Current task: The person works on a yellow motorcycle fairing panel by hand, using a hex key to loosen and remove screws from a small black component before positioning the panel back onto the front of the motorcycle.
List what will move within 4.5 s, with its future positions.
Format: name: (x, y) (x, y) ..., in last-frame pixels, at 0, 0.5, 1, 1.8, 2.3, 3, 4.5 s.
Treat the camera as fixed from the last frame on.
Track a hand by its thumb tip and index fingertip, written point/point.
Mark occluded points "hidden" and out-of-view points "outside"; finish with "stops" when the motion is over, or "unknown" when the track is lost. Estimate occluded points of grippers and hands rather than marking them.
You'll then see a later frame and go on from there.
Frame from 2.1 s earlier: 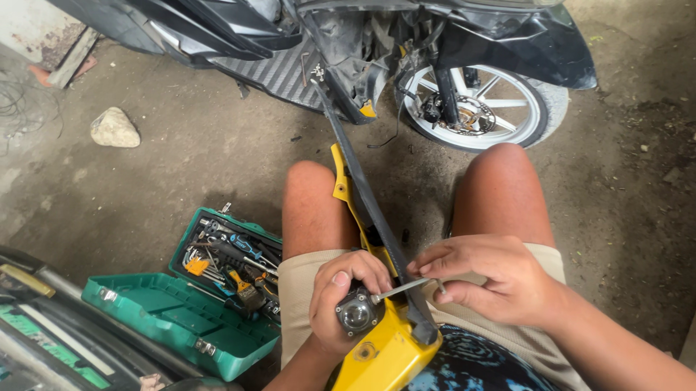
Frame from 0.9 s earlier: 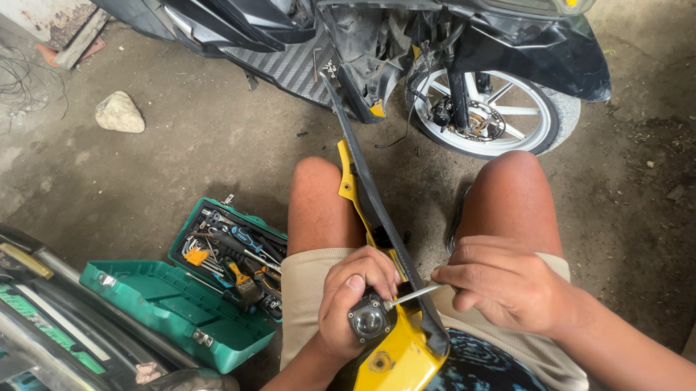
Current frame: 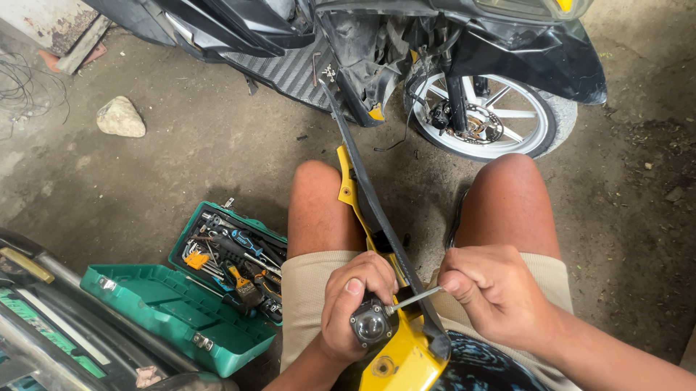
yellow and black fairing panel: (402, 310) (396, 301) (396, 303) (403, 301) (403, 305) (430, 234) (453, 64)
metal hex key: (419, 296) (437, 290) (412, 268) (419, 256) (414, 261) (457, 195) hidden
small black light with round lens: (371, 325) (361, 321) (367, 309) (381, 281) (379, 290) (424, 184) hidden
left hand: (359, 285)/(384, 302) (346, 285)/(375, 300) (369, 335)/(370, 281) (394, 300)/(375, 260) (392, 302)/(373, 267) (433, 313)/(395, 226) (448, 53)/(471, 31)
right hand: (440, 277)/(454, 287) (463, 262)/(449, 268) (432, 229)/(415, 246) (439, 220)/(425, 239) (433, 224)/(420, 245) (496, 175)/(469, 191) (519, 71)/(508, 80)

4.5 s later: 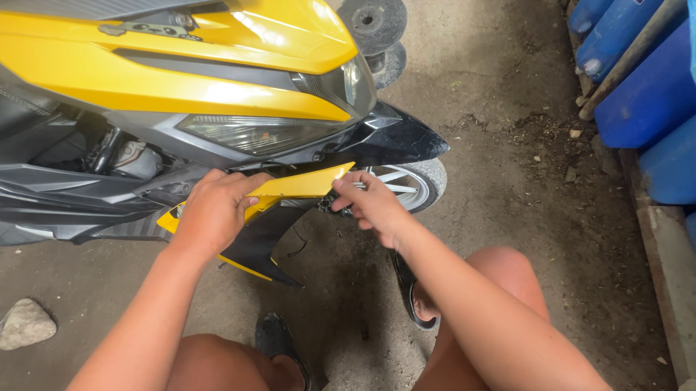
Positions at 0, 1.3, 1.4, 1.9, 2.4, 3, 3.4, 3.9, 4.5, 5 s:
yellow and black fairing panel: (272, 206) (270, 209) (273, 207) (274, 207) (257, 210) (260, 204) (258, 207) (260, 202) (272, 201) (264, 199)
left hand: (258, 203)/(269, 176) (205, 228)/(142, 217) (193, 233)/(131, 233) (200, 222)/(183, 212) (179, 223)/(165, 220) (186, 223)/(163, 219) (178, 219)/(160, 215) (184, 212)/(131, 210) (215, 211)/(159, 193) (232, 204)/(188, 186)
right hand: (336, 183)/(339, 184) (306, 217)/(308, 224) (307, 216)/(308, 221) (303, 216)/(300, 214) (287, 215)/(286, 216) (284, 212)/(284, 212) (281, 212)/(284, 207) (280, 209)/(281, 210) (282, 213)/(282, 216) (313, 206)/(312, 198)

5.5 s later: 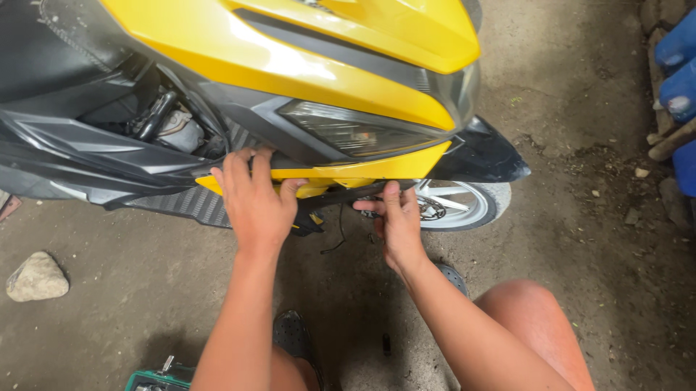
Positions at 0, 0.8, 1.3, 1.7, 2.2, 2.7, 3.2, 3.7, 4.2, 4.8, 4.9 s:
yellow and black fairing panel: (332, 180) (334, 185) (344, 178) (355, 187) (389, 210) (458, 180) (432, 160) (420, 121) (405, 149) stops
left hand: (301, 179)/(270, 150) (296, 179)/(267, 151) (311, 179)/(283, 152) (293, 179)/(273, 137) (315, 199)/(279, 192) (432, 183)/(382, 176) (436, 157)/(381, 158) (425, 129)/(368, 128) (415, 163)/(364, 161) (455, 150)/(402, 153) (457, 151)/(403, 155)
right hand: (393, 180)/(381, 177) (473, 173)/(446, 172) (473, 159)/(467, 156) (475, 131)/(480, 137) (458, 181)/(457, 197) (534, 155)/(525, 164) (520, 184)/(502, 184) (471, 310)/(453, 310) (439, 303)/(425, 300) (411, 300)/(399, 295) (403, 301)/(392, 296)

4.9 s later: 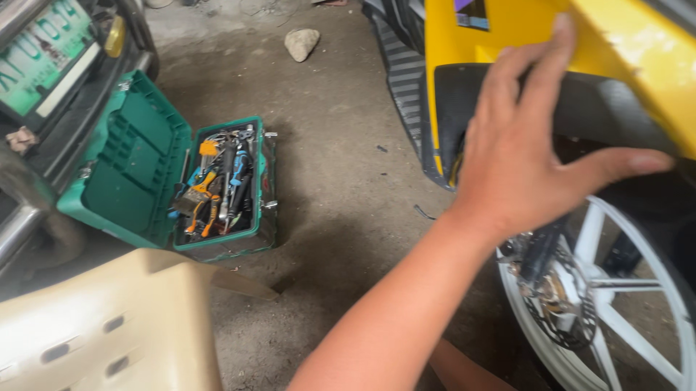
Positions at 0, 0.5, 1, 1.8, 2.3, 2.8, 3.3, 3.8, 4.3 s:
yellow and black fairing panel: (565, 71) (500, 60) (556, 61) (526, 63) (530, 66) (527, 70) (532, 71) (542, 72) (539, 70)
left hand: (640, 183)/(548, 64) (617, 177)/(548, 71) (608, 161)/(555, 79) (528, 102)/(469, 39) (535, 105)/(470, 36) (543, 107)/(473, 42) (537, 108)/(478, 46) (538, 107)/(482, 45) (539, 113)/(482, 40)
right hand: (367, 318)/(367, 305) (284, 232)/(283, 223) (469, 225)/(471, 201) (533, 171)/(594, 108) (525, 172)/(587, 111) (517, 179)/(585, 116) (521, 180)/(587, 113) (526, 192)/(604, 124) (511, 204)/(566, 140)

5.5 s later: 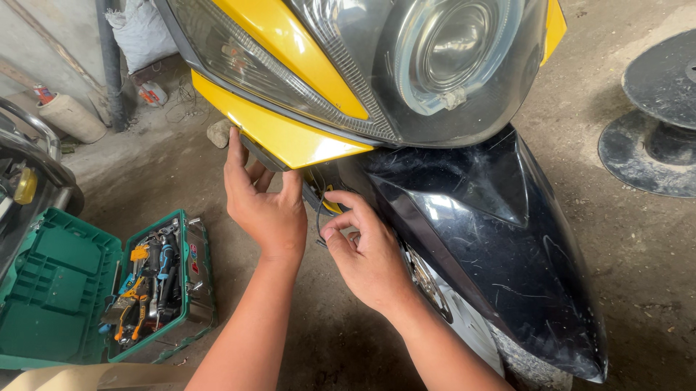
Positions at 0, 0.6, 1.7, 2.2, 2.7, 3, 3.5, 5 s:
left hand: (290, 163)/(234, 127) (292, 153)/(228, 132) (288, 160)/(225, 133) (306, 163)/(224, 129) (289, 159)/(231, 132) (289, 157)/(233, 128) (286, 156)/(230, 128) (271, 175)/(214, 132)
right hand: (327, 234)/(328, 196) (330, 244)/(333, 204) (309, 221)/(348, 148) (306, 201)/(334, 149) (305, 209)/(334, 148) (304, 211)/(338, 147) (313, 228)/(352, 155) (309, 207)/(325, 143)

